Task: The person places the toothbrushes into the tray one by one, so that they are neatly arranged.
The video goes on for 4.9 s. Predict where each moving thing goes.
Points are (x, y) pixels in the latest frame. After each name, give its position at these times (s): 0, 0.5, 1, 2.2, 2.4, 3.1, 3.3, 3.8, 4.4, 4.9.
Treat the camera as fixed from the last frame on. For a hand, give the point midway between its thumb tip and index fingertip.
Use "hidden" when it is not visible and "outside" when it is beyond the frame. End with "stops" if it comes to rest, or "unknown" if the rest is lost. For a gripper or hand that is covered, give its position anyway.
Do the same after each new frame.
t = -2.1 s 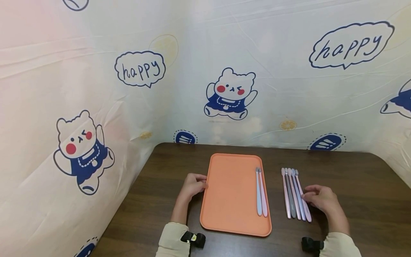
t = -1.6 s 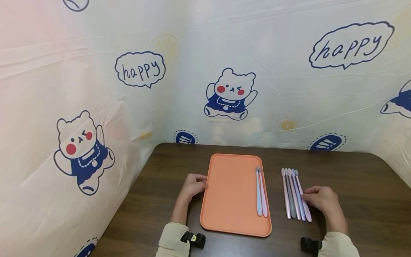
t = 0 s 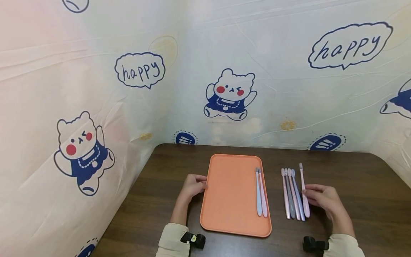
pale lilac-pink toothbrush: (304, 191) (303, 188) (297, 186) (278, 184) (276, 184) (267, 185) (264, 186) (260, 187) stops
right hand: (298, 190) (295, 188) (288, 187) (272, 184) (270, 184) (261, 184) (258, 184) (254, 185) (251, 186) (252, 187)

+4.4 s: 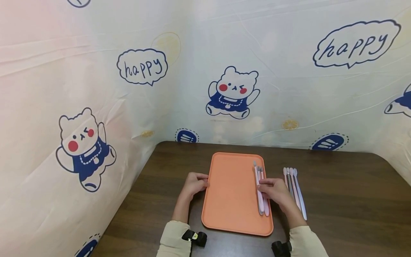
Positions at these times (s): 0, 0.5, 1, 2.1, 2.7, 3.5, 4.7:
right hand: (253, 185) (253, 186) (251, 187) (254, 185) (261, 183) (275, 180) (299, 187)

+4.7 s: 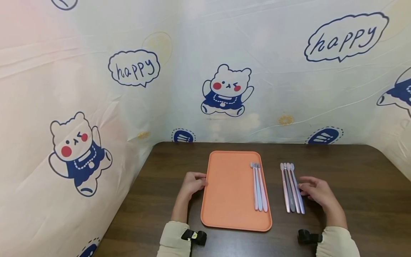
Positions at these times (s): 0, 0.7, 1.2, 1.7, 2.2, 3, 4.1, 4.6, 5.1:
light blue toothbrush: (297, 188) (297, 188) (297, 189) (298, 188) (297, 188) (292, 183) (279, 181) (272, 180) (269, 180)
right hand: (296, 182) (295, 188) (294, 188) (293, 187) (291, 188) (287, 182) (274, 180) (267, 180) (264, 179)

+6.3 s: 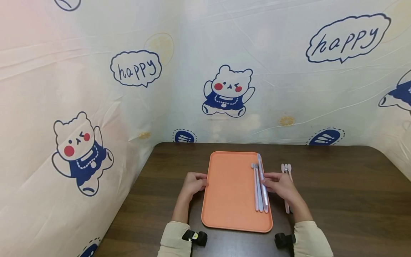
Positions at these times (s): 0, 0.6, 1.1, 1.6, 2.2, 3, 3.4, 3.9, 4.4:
light blue toothbrush: (263, 180) (258, 181) (255, 182) (253, 182) (252, 184) stops
right hand: (257, 179) (253, 180) (250, 181) (248, 181) (247, 183) (250, 179) (253, 178) (258, 177) (265, 175)

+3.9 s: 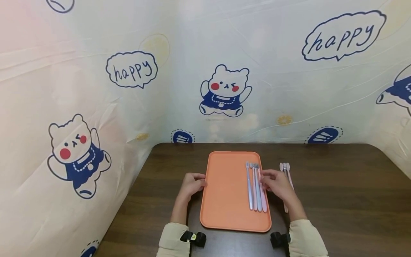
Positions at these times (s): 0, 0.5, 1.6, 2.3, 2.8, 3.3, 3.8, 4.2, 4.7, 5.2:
right hand: (256, 176) (263, 174) (279, 175) (290, 180) (288, 186) (287, 183) stops

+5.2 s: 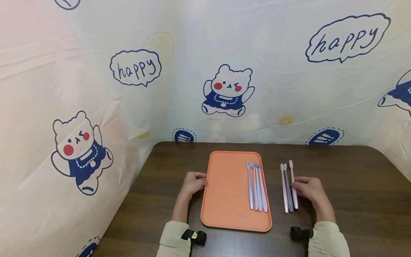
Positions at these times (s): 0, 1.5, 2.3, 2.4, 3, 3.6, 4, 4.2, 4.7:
pink toothbrush: (293, 185) (285, 178) (278, 178) (277, 178) (273, 178) (269, 178) (266, 178) (265, 177) (262, 178)
right hand: (288, 182) (279, 176) (273, 177) (272, 176) (267, 176) (263, 176) (261, 176) (260, 175) (257, 176)

